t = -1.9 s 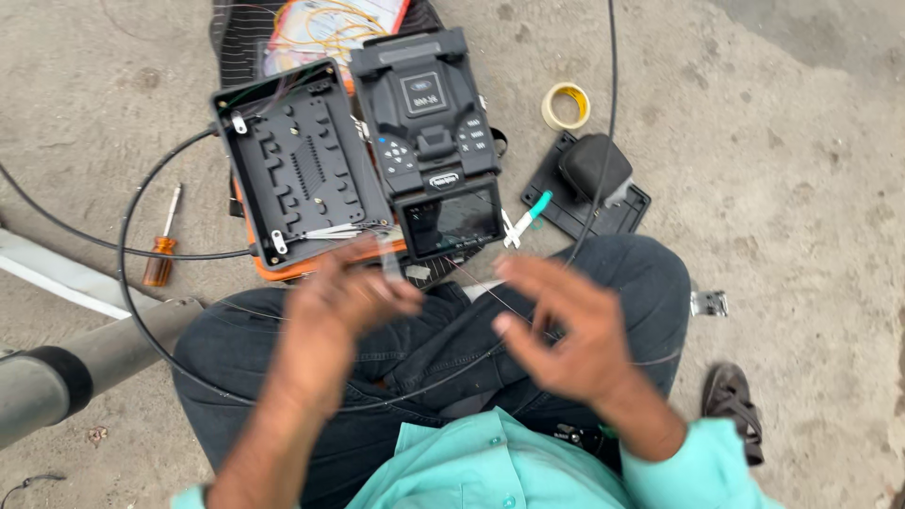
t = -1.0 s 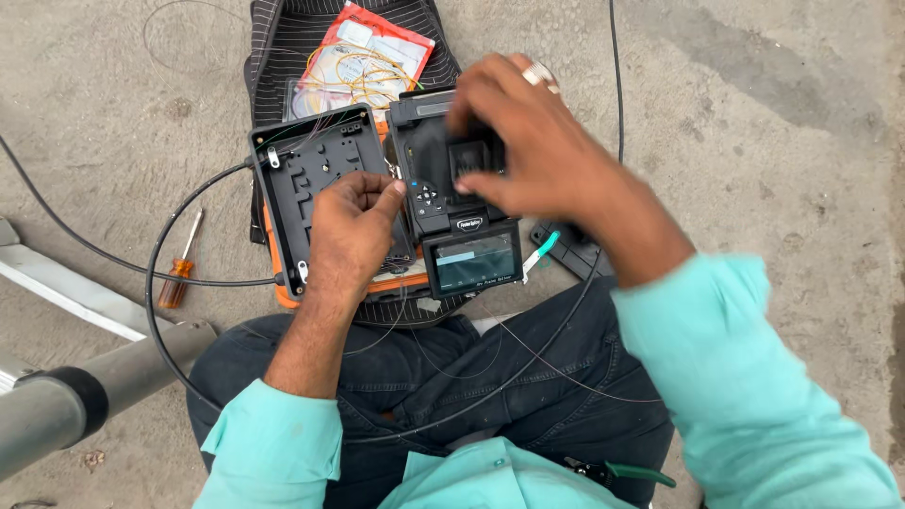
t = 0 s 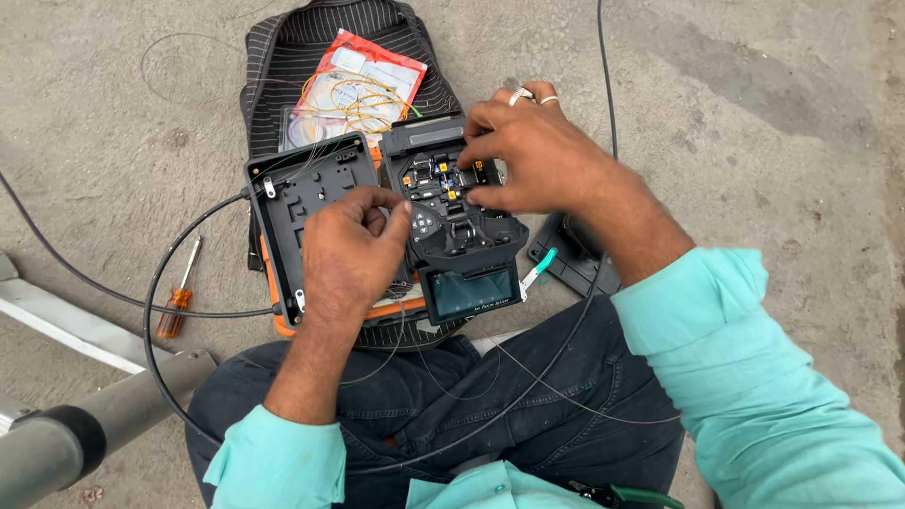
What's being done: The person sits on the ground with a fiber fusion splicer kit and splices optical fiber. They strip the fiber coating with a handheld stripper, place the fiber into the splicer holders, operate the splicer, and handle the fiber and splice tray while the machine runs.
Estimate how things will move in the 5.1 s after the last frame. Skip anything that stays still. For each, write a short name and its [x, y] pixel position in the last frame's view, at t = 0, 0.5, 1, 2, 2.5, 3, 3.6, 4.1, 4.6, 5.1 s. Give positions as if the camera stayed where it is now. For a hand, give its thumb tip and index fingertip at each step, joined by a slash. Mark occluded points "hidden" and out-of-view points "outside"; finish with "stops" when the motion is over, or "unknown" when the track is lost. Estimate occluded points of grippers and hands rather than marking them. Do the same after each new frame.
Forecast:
green-handled fiber stripper: [617, 496] [617, 496] [617, 496] [617, 496] outside outside outside outside outside [717, 501]
black fusion splicer with hinged cover: [452, 209] [455, 231] stops
thin optical fiber with splice sleeve: [407, 202] [421, 203] [556, 353] [604, 484] outside outside outside outside outside outside
left hand: [403, 211]/[394, 209] [411, 215]/[410, 208] [546, 376]/[548, 361] outside/[480, 506] outside outside outside outside outside outside
right hand: [477, 193]/[468, 172] [502, 214]/[480, 187] [582, 351]/[569, 331] outside/[700, 485] outside/[635, 490] outside/[595, 502] outside/[591, 494] outside outside/[608, 503] outside/[683, 500]

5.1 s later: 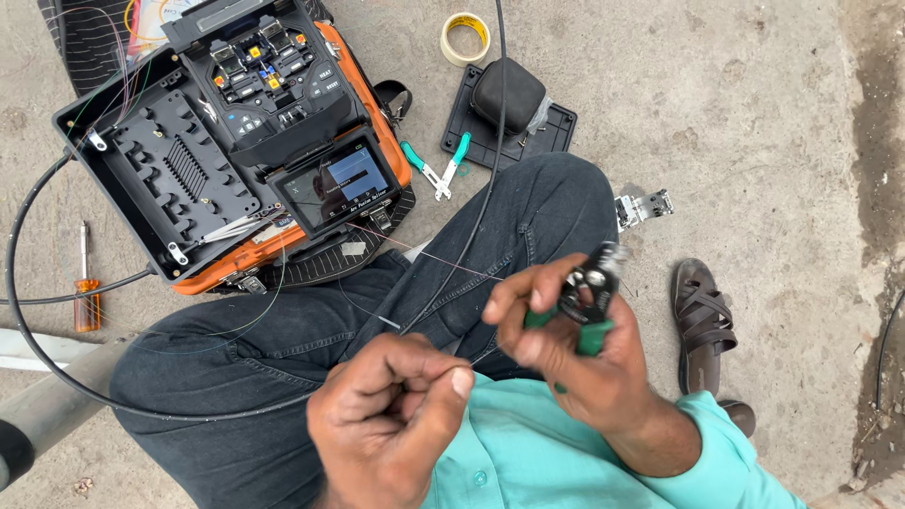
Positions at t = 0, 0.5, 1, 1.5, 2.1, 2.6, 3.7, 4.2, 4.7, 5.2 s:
green-handled fiber stripper: [583, 304] [629, 320] [576, 348] [625, 347] stops
silver fiber cleaver: [641, 208] [641, 208] [641, 208] [649, 207] [679, 245] [507, 309] [515, 319] [502, 250] [534, 338] [531, 315]
thin optical fiber with splice sleeve: [471, 365] [491, 370] [412, 394] [387, 394] [478, 345] [489, 365] [484, 348] [485, 354] [486, 362] [491, 357]
left hand: [464, 376]/[453, 378] [480, 379]/[476, 375] [397, 401]/[393, 394] [378, 397]/[380, 382] [468, 350]/[459, 342] [482, 381]/[477, 360] [476, 380]/[474, 364] [482, 286]/[478, 257] [468, 359]/[457, 285] [537, 411]/[525, 349]
right hand: [515, 341]/[532, 308] [535, 354]/[586, 319] [555, 374]/[562, 335] [611, 202]/[663, 198] [703, 267]/[672, 201] [513, 362]/[505, 261] [534, 323]/[516, 285] [518, 220]/[504, 198] [579, 371]/[526, 269] [517, 366]/[516, 270]

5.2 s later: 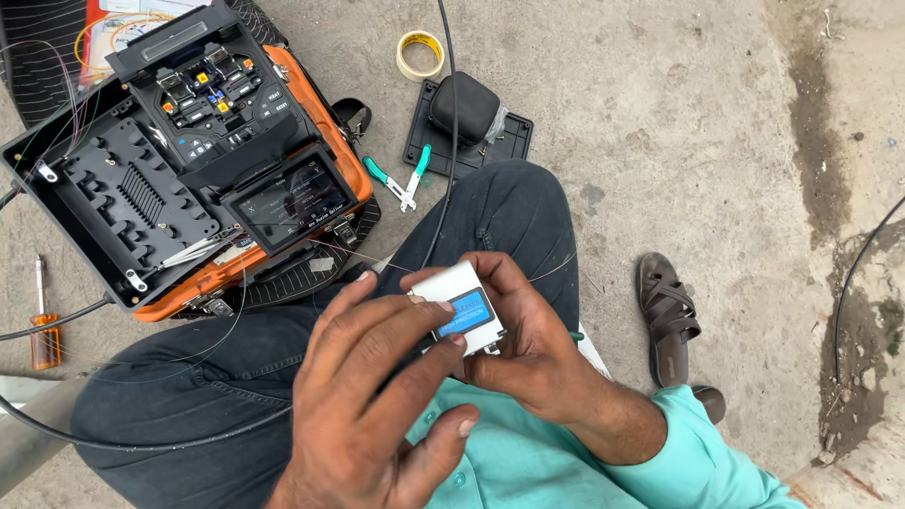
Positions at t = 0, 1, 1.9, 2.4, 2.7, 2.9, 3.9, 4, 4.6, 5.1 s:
silver fiber cleaver: [460, 310] [470, 322] [653, 176] [576, 151] [552, 128] [552, 128] [552, 128] [552, 128] [552, 128] hidden
thin optical fiber with splice sleeve: [419, 354] [434, 346] [322, 330] [165, 100] [157, 85] stops
left hand: [469, 405]/[453, 343] [451, 305]/[427, 243] [303, 330]/[299, 329] [157, 104]/[151, 102] [151, 97]/[144, 86] stops
right hand: [456, 363]/[453, 268] [456, 375]/[470, 252] [599, 205]/[656, 150] [541, 155]/[573, 126] [584, 110]/[653, 90] outside outside outside outside outside

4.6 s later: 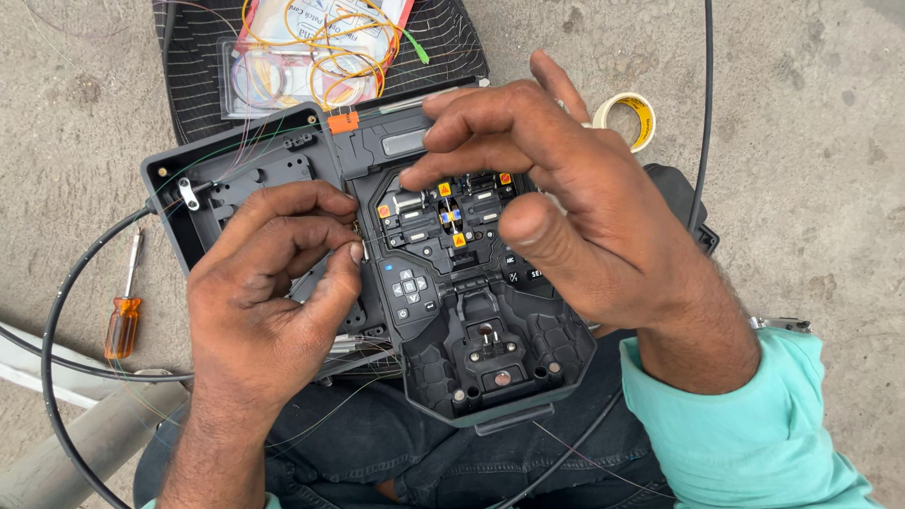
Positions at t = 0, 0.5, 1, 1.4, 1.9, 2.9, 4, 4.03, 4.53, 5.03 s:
left hand: [356, 251]/[356, 238] [349, 251]/[350, 233] [356, 253]/[353, 237] [355, 250]/[352, 234] [350, 253]/[349, 234] [352, 250]/[351, 232] [356, 248]/[351, 230] [355, 247]/[350, 230] [277, 246]/[272, 190] [169, 191]/[159, 171]
right hand: [526, 223]/[448, 136] [656, 151]/[538, 89] [435, 268]/[425, 227] [424, 222]/[422, 202] [426, 196]/[418, 181] [424, 196]/[416, 181] [436, 204]/[426, 193] [440, 202]/[430, 188] [514, 150]/[500, 117] [572, 43]/[559, 10]

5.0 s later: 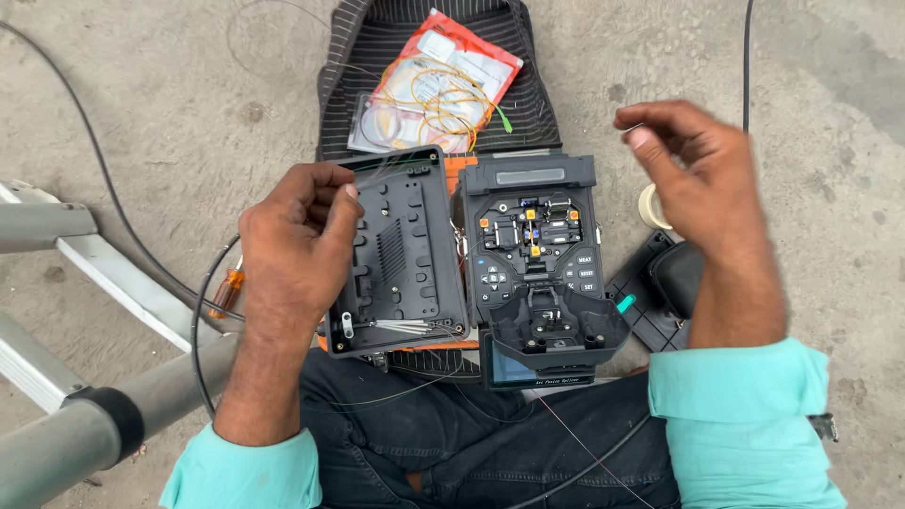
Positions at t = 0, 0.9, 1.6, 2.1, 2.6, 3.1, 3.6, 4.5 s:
thin optical fiber strand: [358, 180] [554, 93] [434, 144] [340, 136] [367, 94] [466, 95] [472, 77] outside
left hand: [348, 191]/[343, 178] [544, 94]/[534, 89] [424, 148]/[429, 117] [335, 143]/[327, 121] [363, 97]/[350, 85] [460, 106]/[463, 82] [469, 79]/[472, 66] outside
right hand: [628, 140]/[622, 118] [784, 108]/[788, 86] unknown

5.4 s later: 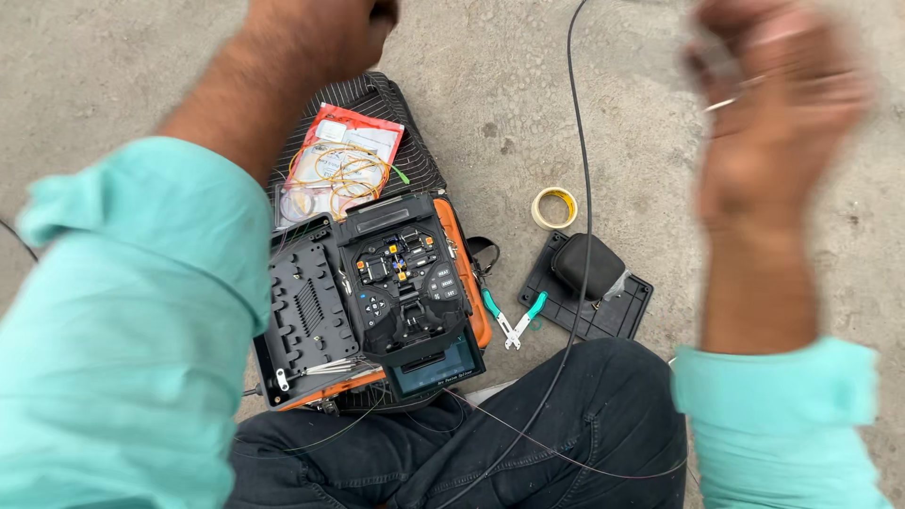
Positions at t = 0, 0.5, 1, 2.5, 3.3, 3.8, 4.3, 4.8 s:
thin optical fiber strand: [440, 49] [570, 61] [517, 104] [636, 483] outside outside outside outside
right hand: [757, 35]/[733, 29] [611, 80]/[585, 75] [509, 103]/[493, 101] outside/[685, 472] outside outside outside outside

